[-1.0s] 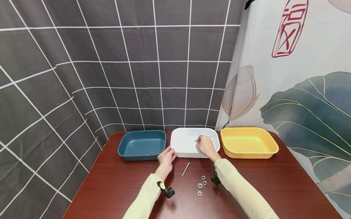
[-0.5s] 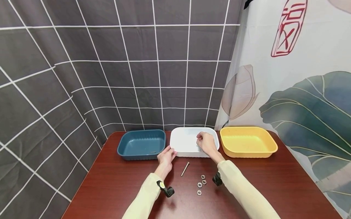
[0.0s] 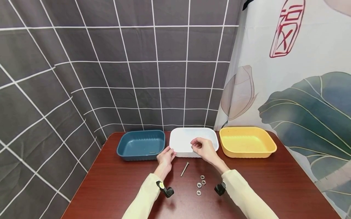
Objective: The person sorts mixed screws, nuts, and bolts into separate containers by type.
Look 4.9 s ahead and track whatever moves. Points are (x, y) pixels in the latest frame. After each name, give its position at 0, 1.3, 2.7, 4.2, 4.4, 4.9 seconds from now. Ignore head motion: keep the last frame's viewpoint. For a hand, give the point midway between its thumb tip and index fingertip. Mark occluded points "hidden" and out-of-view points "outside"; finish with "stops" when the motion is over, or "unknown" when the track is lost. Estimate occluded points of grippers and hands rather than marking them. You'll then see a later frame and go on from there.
long silver bolt: (184, 169) (184, 169) (183, 171) (190, 145) (190, 145) (195, 144)
right hand: (195, 147) (189, 167) (189, 172) (196, 147) (196, 147) (198, 145)

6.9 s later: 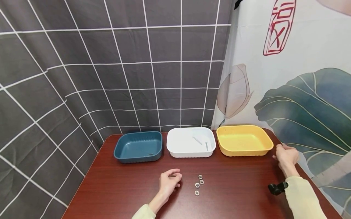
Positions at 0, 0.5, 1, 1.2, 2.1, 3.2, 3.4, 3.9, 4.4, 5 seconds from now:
silver hex nut: (197, 193) (197, 193) (197, 193) (197, 193) (197, 192) (200, 170) (205, 164) (217, 151) (228, 144) (232, 145)
left hand: (183, 175) (194, 185) (198, 189) (198, 190) (200, 193) (204, 171) (208, 165) (221, 151) (233, 144) (237, 145)
right hand: (284, 149) (277, 148) (274, 147) stops

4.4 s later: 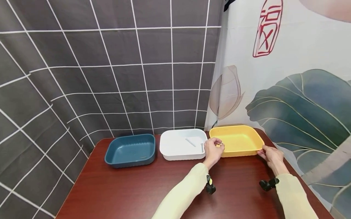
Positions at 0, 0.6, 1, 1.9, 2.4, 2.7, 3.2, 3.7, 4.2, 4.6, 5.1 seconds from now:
left hand: (226, 145) (230, 146) (228, 143) (196, 152) (191, 169) (193, 177) (194, 185) (195, 188) (196, 189) (196, 189) (197, 184)

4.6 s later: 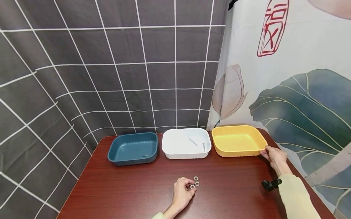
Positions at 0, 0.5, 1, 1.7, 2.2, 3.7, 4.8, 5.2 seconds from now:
silver hex nut: (192, 187) (193, 182) (204, 166) (222, 150) (226, 147) hidden hidden hidden
left hand: (198, 188) (199, 183) (209, 167) (227, 151) (232, 148) (222, 150) (199, 166) (198, 172)

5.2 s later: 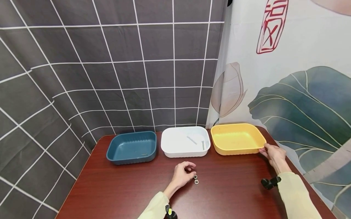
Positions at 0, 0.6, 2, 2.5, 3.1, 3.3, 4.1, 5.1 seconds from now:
silver hex nut: (195, 177) (195, 177) (200, 170) (205, 159) (213, 148) (215, 145) (223, 145) hidden
left hand: (197, 171) (198, 175) (204, 172) (210, 161) (218, 149) (221, 146) (229, 145) (219, 147)

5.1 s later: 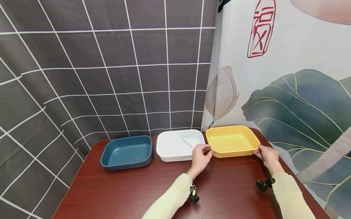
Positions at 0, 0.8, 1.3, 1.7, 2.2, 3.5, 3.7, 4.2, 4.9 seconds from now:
silver hex nut: (194, 187) (194, 187) (194, 187) (194, 187) (194, 188) (193, 186) (194, 181) (199, 158) (209, 147)
left hand: (214, 150) (197, 170) (196, 180) (196, 183) (196, 185) (197, 188) (198, 183) (205, 159) (215, 148)

